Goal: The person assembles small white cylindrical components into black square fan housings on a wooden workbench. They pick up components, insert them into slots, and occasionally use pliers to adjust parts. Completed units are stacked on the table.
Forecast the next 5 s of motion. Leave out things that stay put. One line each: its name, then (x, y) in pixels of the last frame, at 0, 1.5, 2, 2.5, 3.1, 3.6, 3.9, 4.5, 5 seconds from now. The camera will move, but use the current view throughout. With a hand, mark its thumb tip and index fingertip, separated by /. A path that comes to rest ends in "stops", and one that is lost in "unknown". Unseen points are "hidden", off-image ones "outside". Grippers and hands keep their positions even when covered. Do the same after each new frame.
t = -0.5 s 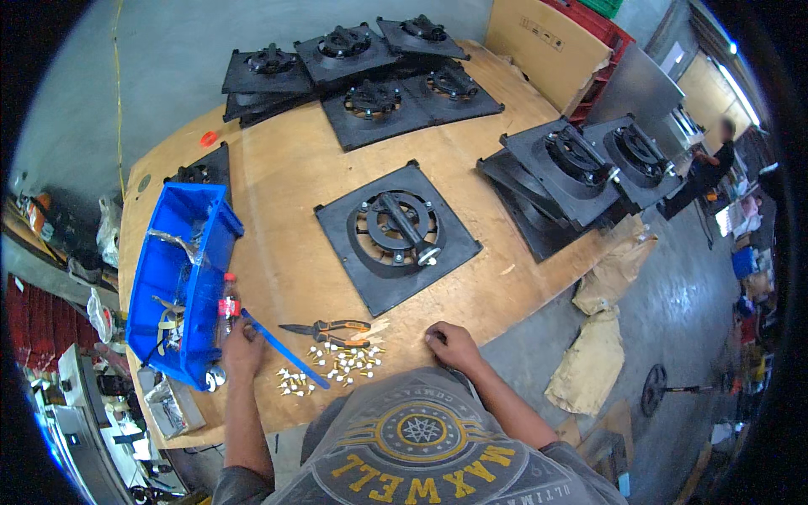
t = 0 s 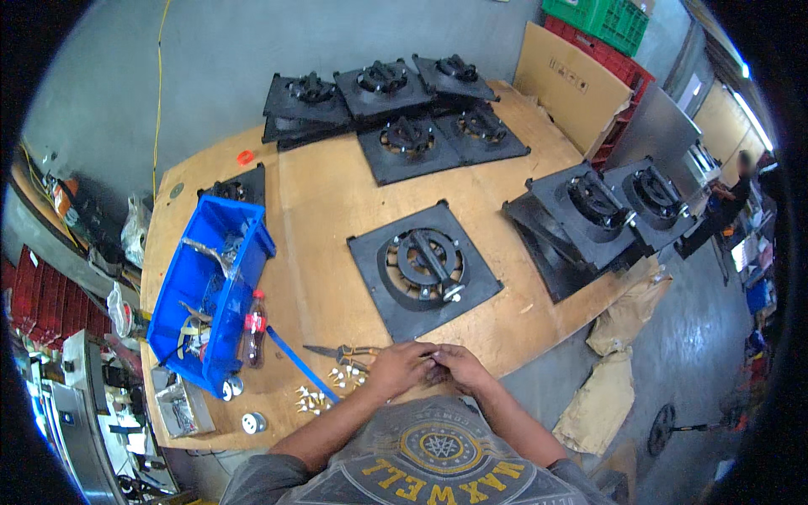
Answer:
black square housing with round burner: (407, 145) (387, 163) (421, 250) (425, 260) stops
small white cylindrical component: hidden hidden hidden hidden hidden hidden (465, 355) (458, 349) (440, 339)
left hand: (431, 366)/(430, 349) (371, 136)/(370, 136) (423, 240)/(412, 230) (446, 302)/(425, 286) (334, 338)/(316, 325) (330, 375)/(326, 368) (330, 370)/(325, 362) (457, 362)/(445, 347) (446, 353)/(431, 336)
right hand: (434, 353)/(425, 356) (461, 319)/(468, 319) (468, 319)/(474, 321) (467, 323)/(473, 326) (502, 333)/(503, 330) (481, 346)/(479, 338) (462, 358)/(458, 349) (457, 345)/(451, 332) (440, 339)/(430, 320)

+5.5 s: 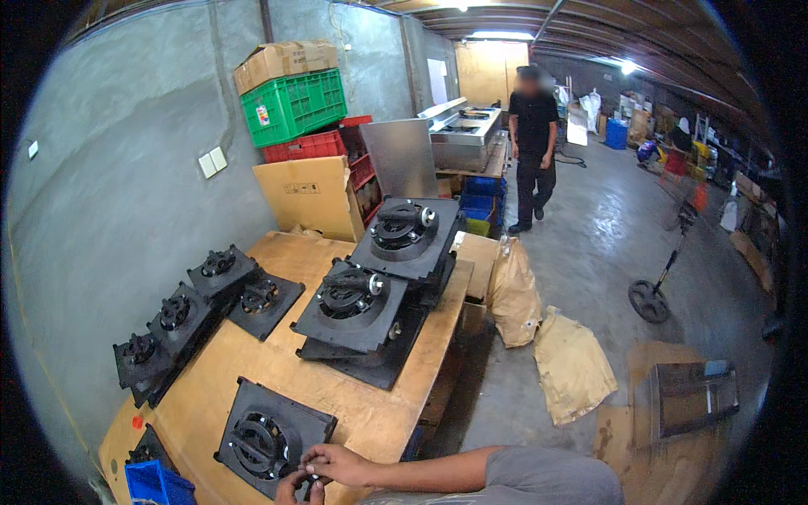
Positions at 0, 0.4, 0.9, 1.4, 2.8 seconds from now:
small white cylindrical component: (311, 476) (310, 465) (324, 483) (374, 460) (303, 481)
left hand: (317, 480)/(305, 471) (315, 473)/(302, 463) (330, 492)/(310, 480) outside (300, 485)/(293, 482)
right hand: (306, 467)/(300, 463) (305, 464)/(302, 462) (320, 484)/(316, 481) (371, 461)/(366, 458) (307, 490)/(310, 489)

